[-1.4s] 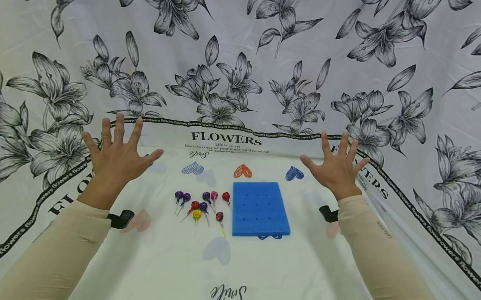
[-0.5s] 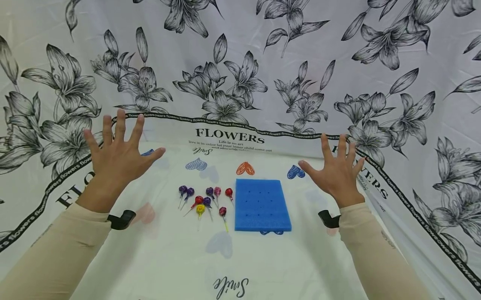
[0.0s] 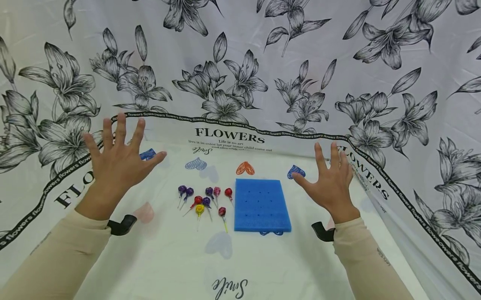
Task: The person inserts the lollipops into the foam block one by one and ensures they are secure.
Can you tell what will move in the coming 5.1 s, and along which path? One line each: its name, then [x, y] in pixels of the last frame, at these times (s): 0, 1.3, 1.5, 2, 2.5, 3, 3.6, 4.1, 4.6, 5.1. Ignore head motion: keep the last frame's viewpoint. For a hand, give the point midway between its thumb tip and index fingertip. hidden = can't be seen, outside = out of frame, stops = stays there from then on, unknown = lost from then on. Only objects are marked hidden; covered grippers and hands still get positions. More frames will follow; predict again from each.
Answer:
left hand: [145, 137] [153, 150] [154, 153] unknown
right hand: [302, 160] [280, 192] [275, 200] [272, 212] [271, 216] stops

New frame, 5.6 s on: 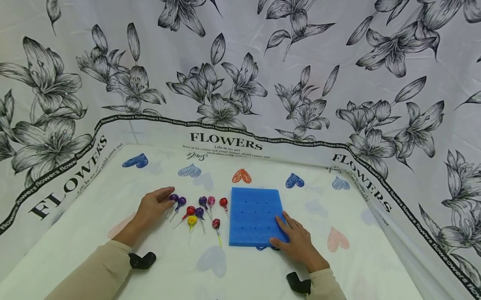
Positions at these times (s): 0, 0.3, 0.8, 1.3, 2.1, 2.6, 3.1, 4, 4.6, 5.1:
purple lollipop: [174, 198] [174, 199] [172, 197] [169, 187] [203, 173] [228, 171] [250, 177] [266, 189] [266, 194] [267, 195]
left hand: [167, 196] [168, 197] [165, 194] [165, 186] [197, 175] [223, 171] [245, 178] [262, 190] [264, 194] [264, 194]

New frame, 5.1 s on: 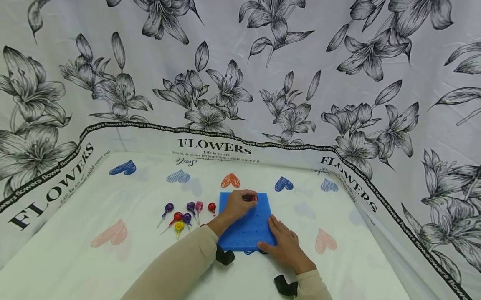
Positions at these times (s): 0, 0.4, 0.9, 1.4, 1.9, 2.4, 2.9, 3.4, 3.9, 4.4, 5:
purple lollipop: [169, 208] [169, 208] [169, 208] [169, 208] [169, 208] [169, 208] [169, 208] [174, 206] [167, 199] [163, 188] [188, 181]
left hand: [252, 198] [245, 186] [217, 169] [182, 171] [166, 183] [161, 194] [161, 201] [167, 205] [161, 199] [160, 189] [182, 180]

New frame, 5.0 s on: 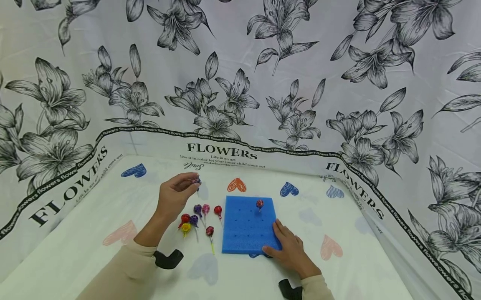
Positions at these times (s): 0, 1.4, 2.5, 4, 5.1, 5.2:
purple lollipop: [197, 182] [246, 189] [250, 199] [252, 204] stops
left hand: [191, 181] [242, 189] [247, 199] [192, 179] [174, 206] [175, 209]

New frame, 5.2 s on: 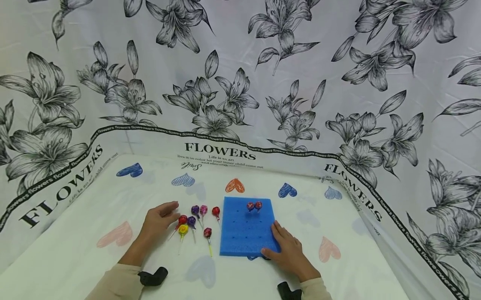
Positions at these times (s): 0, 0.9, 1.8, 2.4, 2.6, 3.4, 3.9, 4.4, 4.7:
red lollipop: [183, 219] [183, 220] [171, 197] [200, 180] [211, 179] [231, 192] [237, 199] [238, 202] [238, 203]
left hand: [172, 210] [178, 218] [166, 196] [195, 181] [206, 180] [228, 193] [233, 199] [234, 203] [234, 204]

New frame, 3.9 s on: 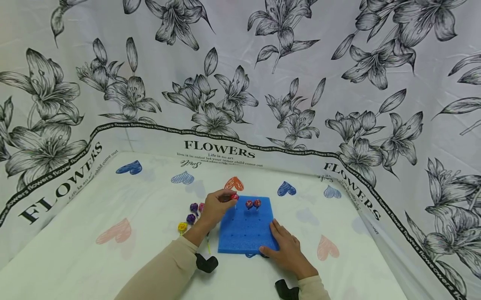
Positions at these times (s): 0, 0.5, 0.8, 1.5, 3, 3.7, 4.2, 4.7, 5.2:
yellow lollipop: [183, 227] [183, 227] [183, 227] [183, 227] [183, 227] [183, 227] [176, 209] [187, 202] [221, 188]
left hand: [231, 197] [233, 201] [233, 202] [217, 193] [178, 215] [179, 220] [174, 210] [183, 203] [218, 189]

